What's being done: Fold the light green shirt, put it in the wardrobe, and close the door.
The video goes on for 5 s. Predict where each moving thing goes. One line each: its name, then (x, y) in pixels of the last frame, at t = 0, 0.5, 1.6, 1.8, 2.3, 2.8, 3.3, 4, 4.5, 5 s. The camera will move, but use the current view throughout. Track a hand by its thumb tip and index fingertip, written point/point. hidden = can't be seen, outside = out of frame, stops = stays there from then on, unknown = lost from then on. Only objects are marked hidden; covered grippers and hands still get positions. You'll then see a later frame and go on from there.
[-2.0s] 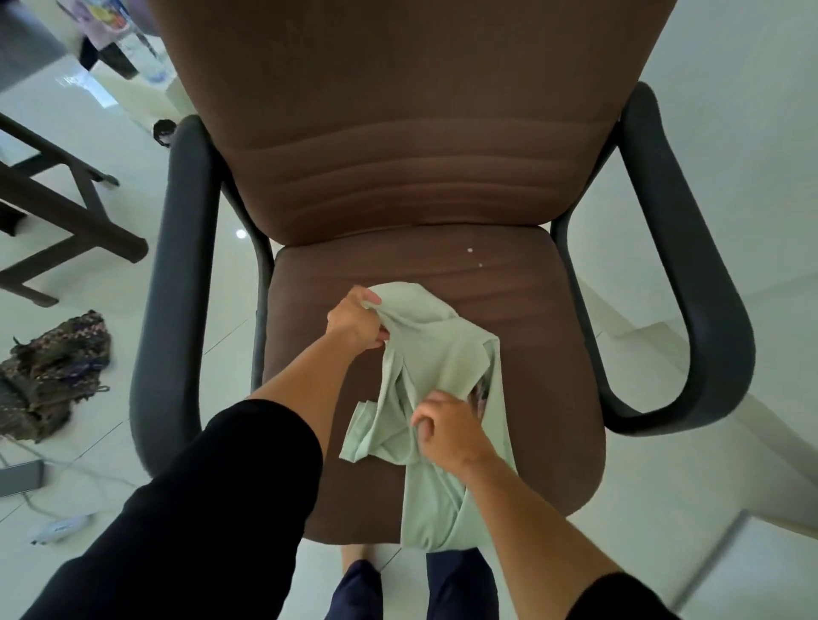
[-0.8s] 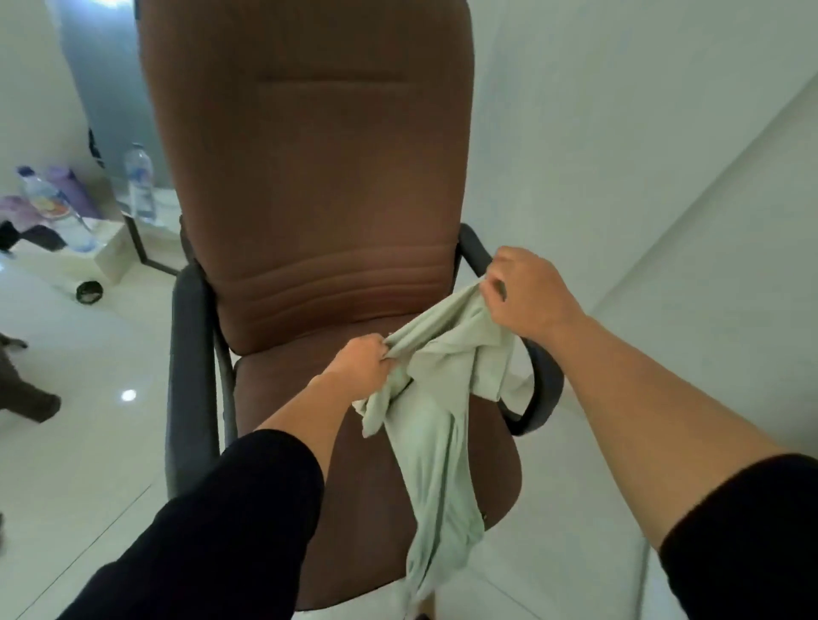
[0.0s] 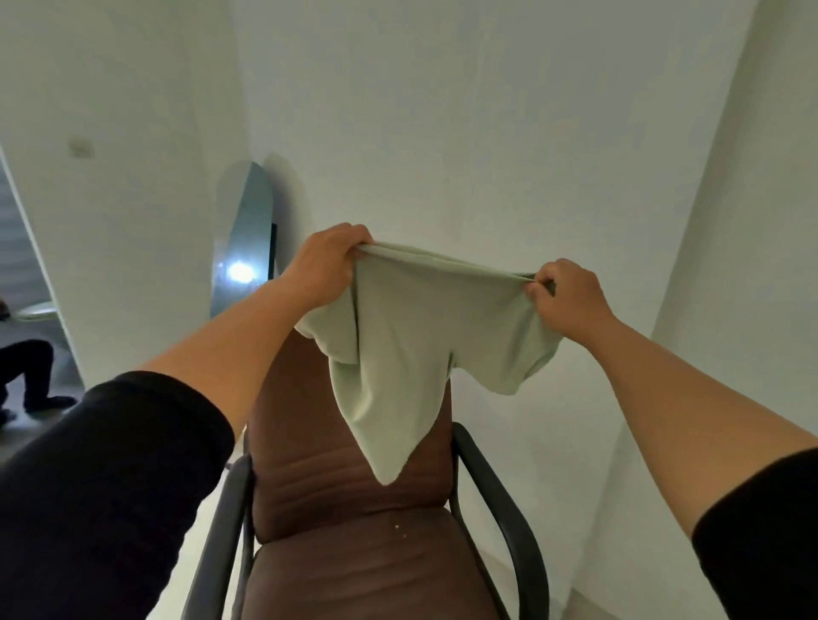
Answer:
light green shirt: (415, 332) (404, 418) (333, 407) (344, 418) (353, 491) (309, 510) (378, 498) (404, 619) outside (403, 592)
left hand: (349, 245)/(367, 249) (353, 306)/(318, 282) (374, 224)/(372, 246) (365, 242)/(367, 264) (262, 343)/(296, 377) (261, 324)/(294, 345) (339, 364)/(366, 376) (359, 590)/(387, 594) (392, 528)/(395, 507) (390, 500)/(387, 498)
right hand: (532, 282)/(535, 290) (539, 300)/(543, 311) (370, 322)/(375, 307) (363, 312)/(356, 303) (386, 386)/(363, 380) (401, 435)/(367, 410) (440, 410)/(413, 411) (445, 602)/(426, 599) (437, 550)/(440, 527) (435, 513)/(435, 507)

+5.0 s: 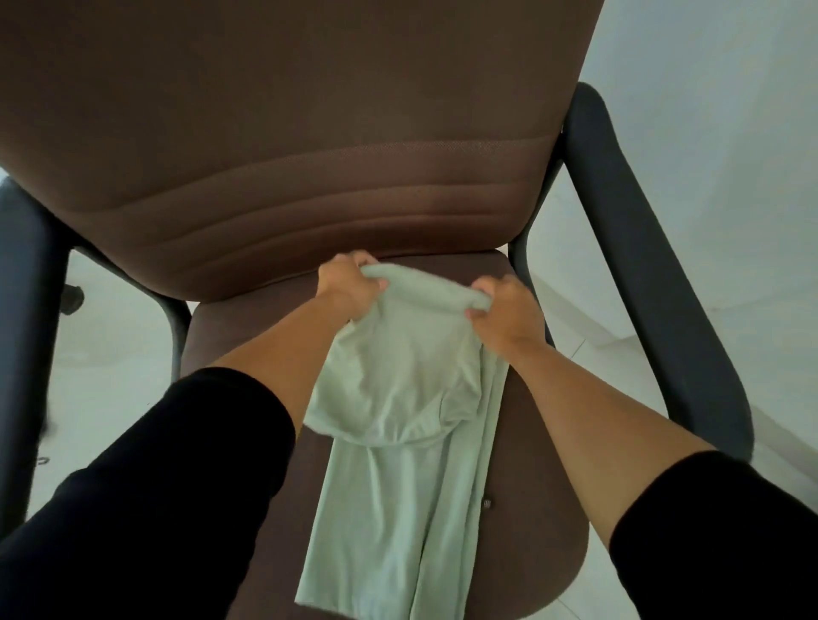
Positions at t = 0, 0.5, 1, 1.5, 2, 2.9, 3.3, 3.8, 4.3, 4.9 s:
light green shirt: (403, 428) (389, 493) (397, 507) (401, 482) (403, 484) outside hidden hidden hidden hidden
left hand: (384, 278)/(379, 268) (330, 447)/(326, 445) (333, 447)/(326, 447) (319, 393)/(329, 397) (376, 462)/(357, 418) outside/(544, 604) unknown
right hand: (469, 305)/(471, 290) (464, 468)/(452, 449) (462, 511)/(492, 477) (496, 441)/(487, 412) (408, 499)/(449, 448) outside unknown

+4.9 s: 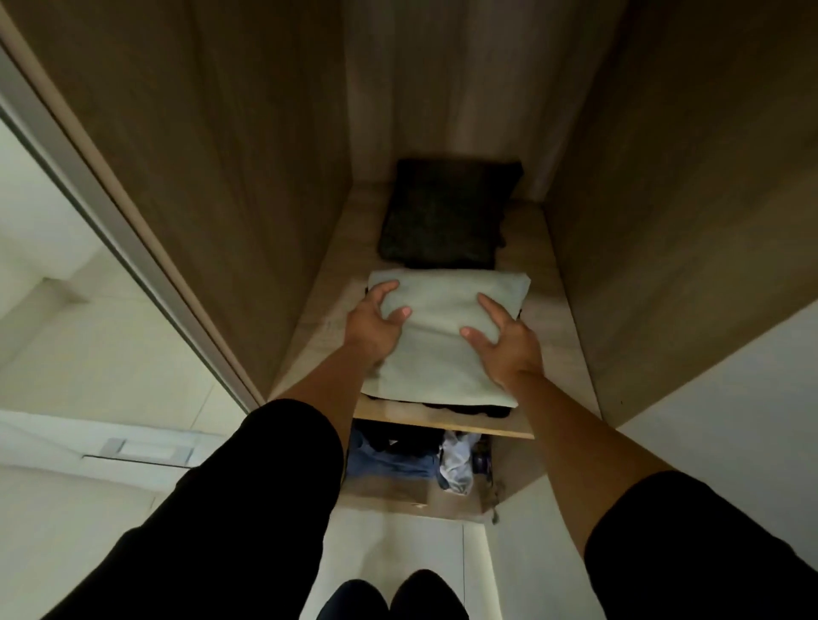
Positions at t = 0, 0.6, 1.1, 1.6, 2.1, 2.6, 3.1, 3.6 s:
left hand: (406, 304)/(396, 280) (392, 234)/(341, 133) unknown
right hand: (463, 324)/(481, 291) (526, 203)/(578, 123) unknown

